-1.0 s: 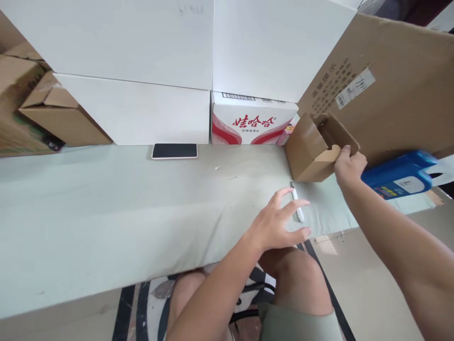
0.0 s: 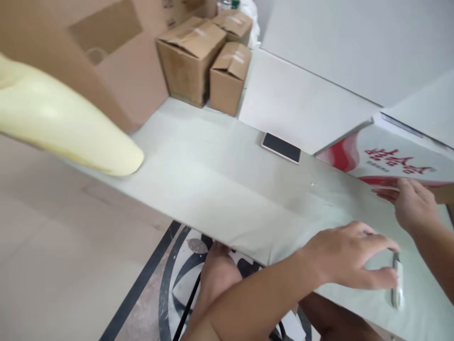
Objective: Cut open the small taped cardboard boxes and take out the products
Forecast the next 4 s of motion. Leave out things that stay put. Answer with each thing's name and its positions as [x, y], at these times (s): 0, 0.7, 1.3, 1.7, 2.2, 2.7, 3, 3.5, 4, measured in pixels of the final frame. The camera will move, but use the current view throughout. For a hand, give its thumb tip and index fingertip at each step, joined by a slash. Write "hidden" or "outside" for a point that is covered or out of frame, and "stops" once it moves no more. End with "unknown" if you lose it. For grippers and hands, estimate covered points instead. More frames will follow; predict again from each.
small narrow taped cardboard box: [229, 78] [223, 79] [225, 79] [223, 92] [225, 93] [218, 115] [297, 203] [363, 236] [393, 243]
white utility knife: [398, 281] [398, 281] [398, 281] [398, 281] [398, 281] [398, 281] [398, 281] [398, 281] [397, 258]
left hand: [405, 282]/[398, 254] [308, 210]/[293, 209] [319, 218]/[305, 215] [302, 203]/[296, 208] [284, 187]/[281, 193] [268, 185]/[263, 201] [273, 184]/[278, 192] [335, 203]/[336, 206] [374, 217]/[373, 218]
right hand: [379, 170]/[374, 176] [220, 93]/[229, 75] [221, 89]/[225, 91] [237, 127]/[233, 113] [204, 96]/[223, 80] [223, 145]/[230, 126] [312, 234]/[313, 219] outside/[453, 301] [392, 260]/[402, 256]

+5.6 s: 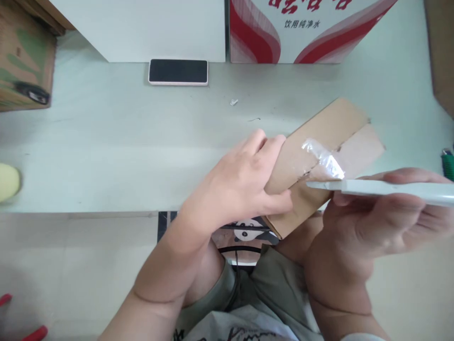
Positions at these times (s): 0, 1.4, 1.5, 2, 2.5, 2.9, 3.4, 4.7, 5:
small narrow taped cardboard box: [319, 165] [318, 167] [319, 167] [317, 166] [317, 168] [309, 168] [310, 166] [316, 164] [316, 163]
white utility knife: [387, 189] [390, 173] [391, 174] [390, 181] [392, 184] [388, 150] [396, 148] [443, 155] [441, 153]
left hand: [285, 191]/[283, 159] [278, 190]/[283, 152] [278, 190]/[283, 152] [277, 188]/[281, 154] [278, 188]/[282, 152] [277, 186]/[282, 152] [278, 186]/[281, 155] [279, 185]/[284, 151] [279, 185]/[283, 149]
right hand: [402, 197]/[361, 183] [383, 176]/[357, 174] [380, 176]/[355, 174] [394, 185]/[353, 178] [384, 187]/[350, 179] [370, 153]/[344, 150] [372, 150]/[340, 152] outside/[395, 152] [438, 155]/[392, 152]

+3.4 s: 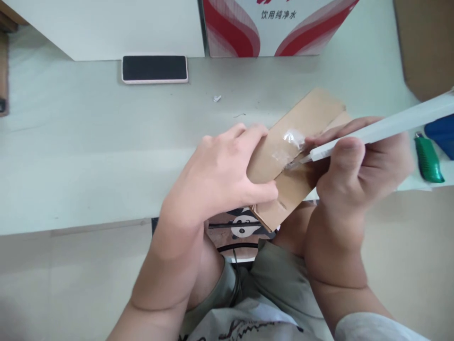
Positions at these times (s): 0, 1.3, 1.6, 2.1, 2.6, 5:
small narrow taped cardboard box: [295, 157] [298, 155] [298, 155] [299, 155] [299, 155] [291, 136]
white utility knife: [372, 133] [409, 137] [407, 135] [397, 152] [402, 146] [334, 132]
left hand: [266, 181]/[267, 149] [267, 180]/[269, 144] [266, 180]/[268, 143] [267, 179]/[268, 144] [266, 179]/[271, 145] [241, 120]/[241, 151]
right hand: [350, 136]/[322, 141] [429, 132]/[372, 137] [411, 136]/[369, 137] [366, 155]/[337, 148] [357, 151]/[328, 154] unknown

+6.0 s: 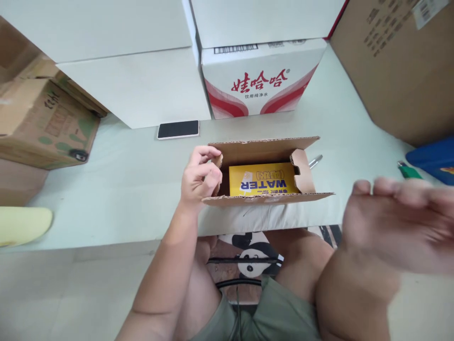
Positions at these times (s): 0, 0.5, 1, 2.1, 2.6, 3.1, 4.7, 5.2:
small narrow taped cardboard box: [262, 174] [262, 177] [291, 194] [297, 193] [270, 195] [264, 199] [329, 203] [329, 203]
yellow WATER product box: [262, 181] [262, 181] [279, 179] hidden hidden [264, 183] [217, 141] hidden
left hand: [219, 169]/[218, 185] [189, 159]/[197, 185] [269, 182]/[269, 175] [282, 187]/[282, 194] [268, 190]/[266, 194] [243, 184]/[253, 191] unknown

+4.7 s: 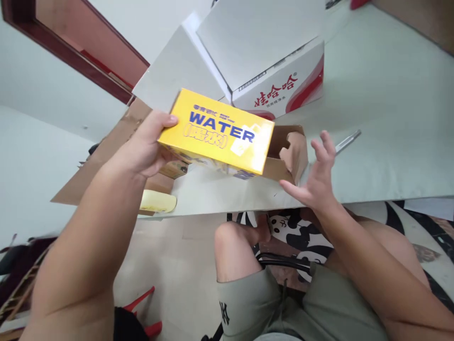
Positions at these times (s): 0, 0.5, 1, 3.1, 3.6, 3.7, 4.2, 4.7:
small narrow taped cardboard box: [282, 156] [282, 156] [282, 156] [309, 130] [314, 99] [315, 93] [319, 67] [319, 67]
yellow WATER product box: [217, 134] [210, 165] [231, 83] hidden hidden hidden hidden hidden
left hand: [183, 111]/[201, 121] [169, 151]/[186, 131] [215, 76]/[232, 76] [226, 165]/[224, 155] [222, 163]/[225, 160] [223, 162]/[226, 161] [222, 164]/[225, 167] [205, 177]/[207, 179]
right hand: [273, 185]/[305, 138] [230, 205]/[233, 152] [222, 56]/[225, 79] [316, 167]/[383, 128] unknown

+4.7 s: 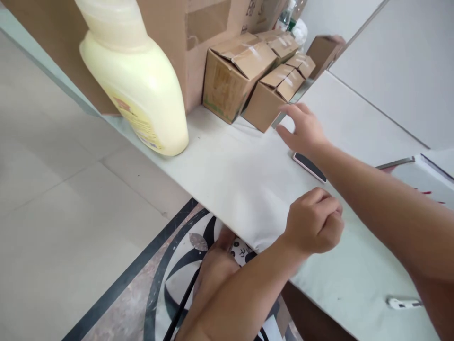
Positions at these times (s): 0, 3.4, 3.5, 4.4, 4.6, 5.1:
white utility knife: [404, 303] hidden [445, 318] outside hidden hidden
taped cardboard box with straight flaps: [272, 97] [332, 273] [328, 269] [317, 291] [361, 271] [374, 288]
left hand: [333, 216]/[334, 222] [410, 230]/[392, 217] [412, 224]/[386, 216] [411, 210]/[370, 223] [431, 223]/[386, 237] outside/[406, 274]

